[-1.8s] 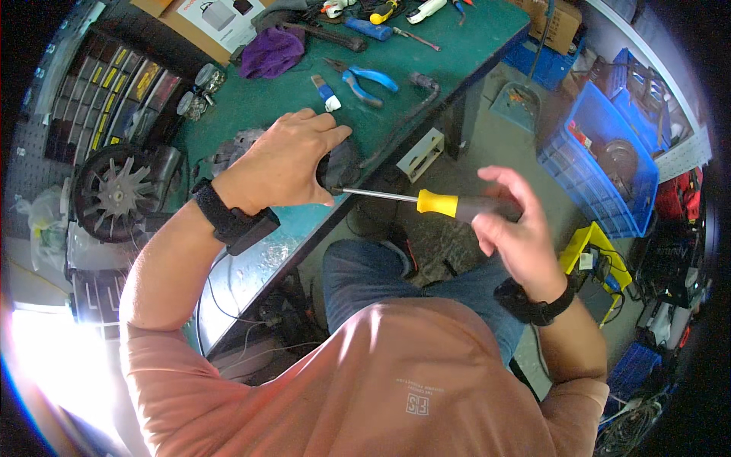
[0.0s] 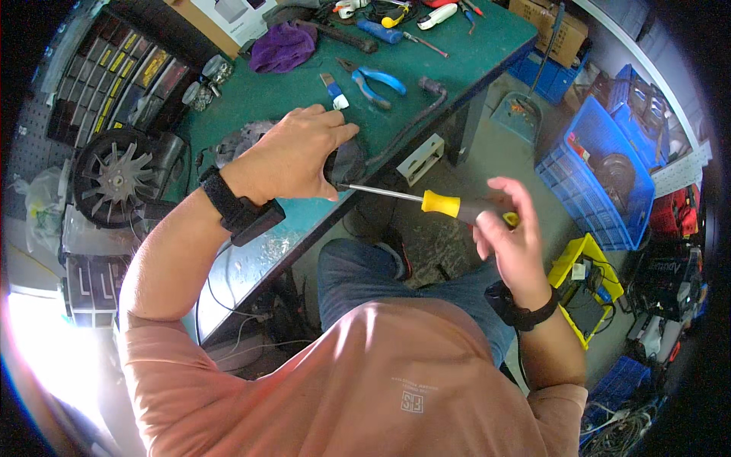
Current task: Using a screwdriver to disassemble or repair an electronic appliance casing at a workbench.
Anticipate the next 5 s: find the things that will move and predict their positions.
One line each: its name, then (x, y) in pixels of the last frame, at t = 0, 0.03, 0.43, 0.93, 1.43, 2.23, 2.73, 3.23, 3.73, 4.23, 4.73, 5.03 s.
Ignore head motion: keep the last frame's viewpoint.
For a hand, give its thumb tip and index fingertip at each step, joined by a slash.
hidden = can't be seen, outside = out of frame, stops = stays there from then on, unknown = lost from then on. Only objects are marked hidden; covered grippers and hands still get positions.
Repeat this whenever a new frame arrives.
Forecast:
left hand: (328, 195)/(352, 128) (328, 195)/(351, 128) (326, 194)/(351, 129) (329, 194)/(353, 128) (326, 195)/(352, 129) (327, 194)/(352, 128) (328, 193)/(352, 128) (329, 192)/(351, 130) (324, 191)/(352, 126) (324, 188)/(351, 126) (325, 191)/(356, 121) (328, 192)/(335, 167)
right hand: (487, 209)/(487, 192) (486, 207)/(484, 194) (471, 219)/(478, 203) (499, 201)/(498, 182) (493, 192)/(486, 187) (498, 203)/(491, 185) (489, 200)/(482, 189) (485, 205)/(482, 195) (487, 200)/(483, 198) (486, 201)/(485, 192) (480, 204)/(491, 184) (489, 185)/(489, 178)

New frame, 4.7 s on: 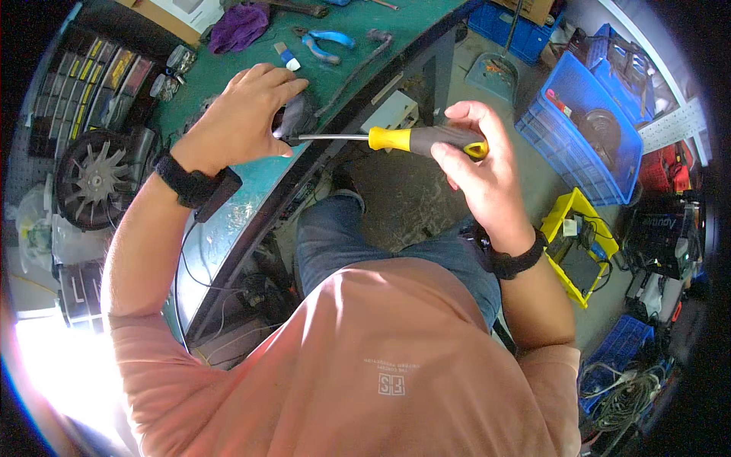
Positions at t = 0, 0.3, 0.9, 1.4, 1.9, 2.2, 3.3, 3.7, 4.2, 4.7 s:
left hand: (282, 151)/(304, 78) (281, 149)/(285, 122) (289, 144)/(294, 132) (285, 139)/(292, 130) (285, 136)/(288, 128) (287, 135)/(289, 128) (279, 148)/(281, 137) stops
right hand: (435, 138)/(447, 118) (445, 120)/(447, 115) (434, 129)/(451, 107) (430, 150)/(444, 124) (431, 147)/(452, 121) (434, 141)/(453, 119) (440, 132)/(447, 121) (438, 129)/(444, 121) (446, 136)/(451, 117) (436, 146)/(436, 136)

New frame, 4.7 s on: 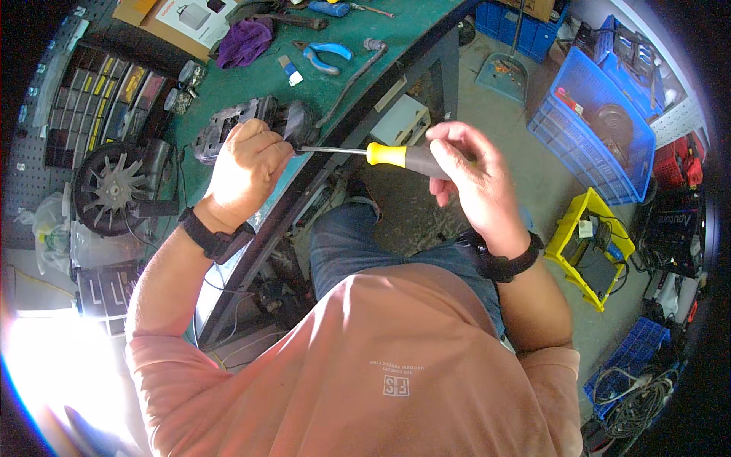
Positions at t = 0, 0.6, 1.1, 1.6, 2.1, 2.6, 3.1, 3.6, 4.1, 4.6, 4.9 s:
yellow and black screwdriver: (388, 155) (391, 160) (393, 160) (420, 163) (425, 168) (466, 148) (460, 142) (442, 163) (409, 169) (401, 158) (400, 151)
black appliance casing with cord: (259, 117) (259, 117) (259, 117) (259, 117) (259, 117) (259, 117) (259, 117) (259, 117) (296, 137) (273, 127) (277, 122)
left hand: (285, 156)/(287, 149) (291, 156)/(292, 149) (290, 158)/(292, 148) (292, 159)/(297, 149) (235, 172)/(231, 164) (151, 309)/(149, 305) (166, 304)/(164, 299) (198, 221)/(169, 178) (288, 164)/(313, 95) (272, 151)/(301, 94) (277, 150)/(307, 95)
right hand: (431, 151)/(432, 141) (433, 160)/(431, 151) (438, 158)/(435, 151) (465, 163)/(464, 156) (475, 170)/(471, 162) (511, 140)/(501, 132) (507, 139)/(493, 130) (488, 180)/(479, 154) (449, 173)/(448, 158) (436, 165)/(435, 149) (429, 160)/(431, 145)

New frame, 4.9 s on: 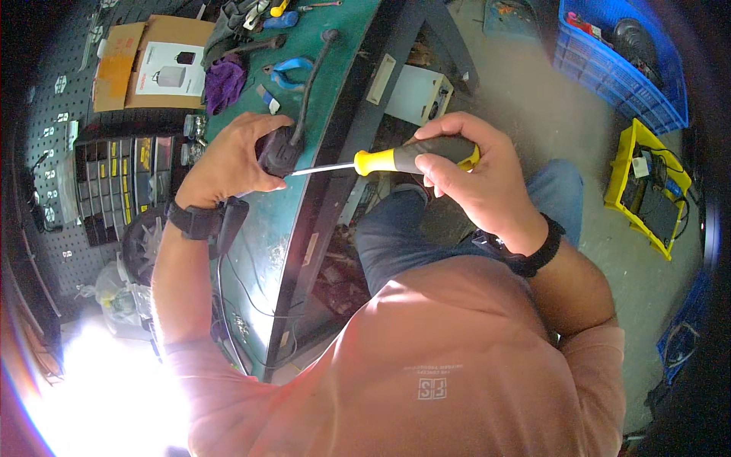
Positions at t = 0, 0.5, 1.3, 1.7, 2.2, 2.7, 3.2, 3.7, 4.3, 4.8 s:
yellow and black screwdriver: (382, 161) (380, 149) (360, 150) (362, 148) (347, 157) (357, 167) (366, 164) (354, 152) (365, 158) (362, 152)
right hand: (417, 162)/(418, 140) (415, 148)/(415, 131) (400, 155)/(396, 125) (391, 136)/(400, 133) (384, 166)/(375, 131) (392, 167)/(387, 167) (404, 126)/(401, 154) (393, 122)/(399, 135) (397, 133)/(408, 144) (391, 151)/(405, 143)

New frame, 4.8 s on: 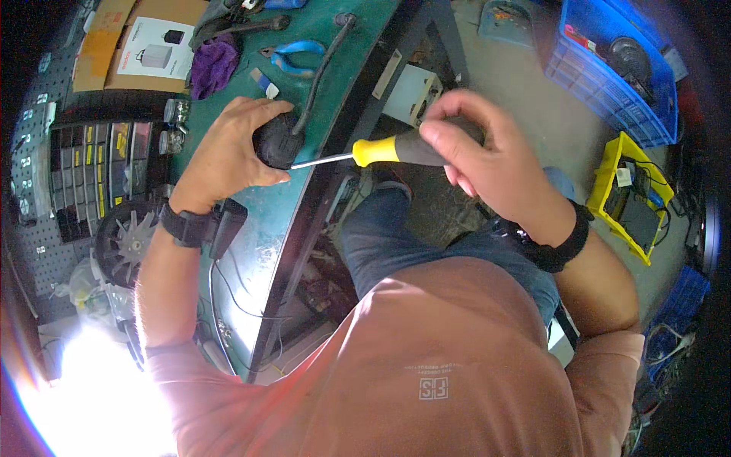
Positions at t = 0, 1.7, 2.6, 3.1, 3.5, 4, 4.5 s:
right hand: (416, 151)/(426, 143) (420, 165)/(427, 110) (416, 152)/(429, 134) (431, 155)/(438, 115) (428, 138)/(439, 120) (419, 141)/(435, 103) (416, 125)/(432, 103)

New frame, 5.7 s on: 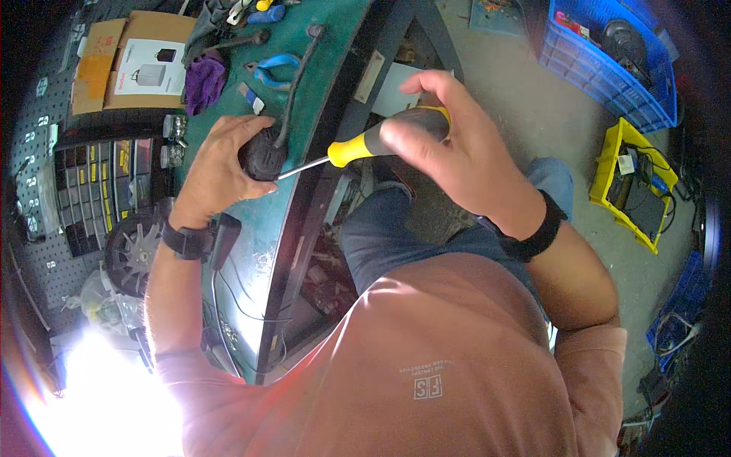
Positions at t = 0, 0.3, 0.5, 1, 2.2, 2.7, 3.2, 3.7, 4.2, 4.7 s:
yellow and black screwdriver: (356, 147) (360, 150) (358, 149) (357, 148) (358, 172) (360, 168) (357, 165) (363, 164) (362, 168) (355, 173)
right hand: (398, 123)/(409, 98) (397, 133)/(410, 105) (392, 140)/(401, 103) (383, 144)/(404, 106) (404, 178)/(409, 133) (389, 167)/(409, 125) (399, 153)/(407, 113) (402, 142)/(410, 121) (400, 141)/(399, 124) (398, 154)/(403, 124)

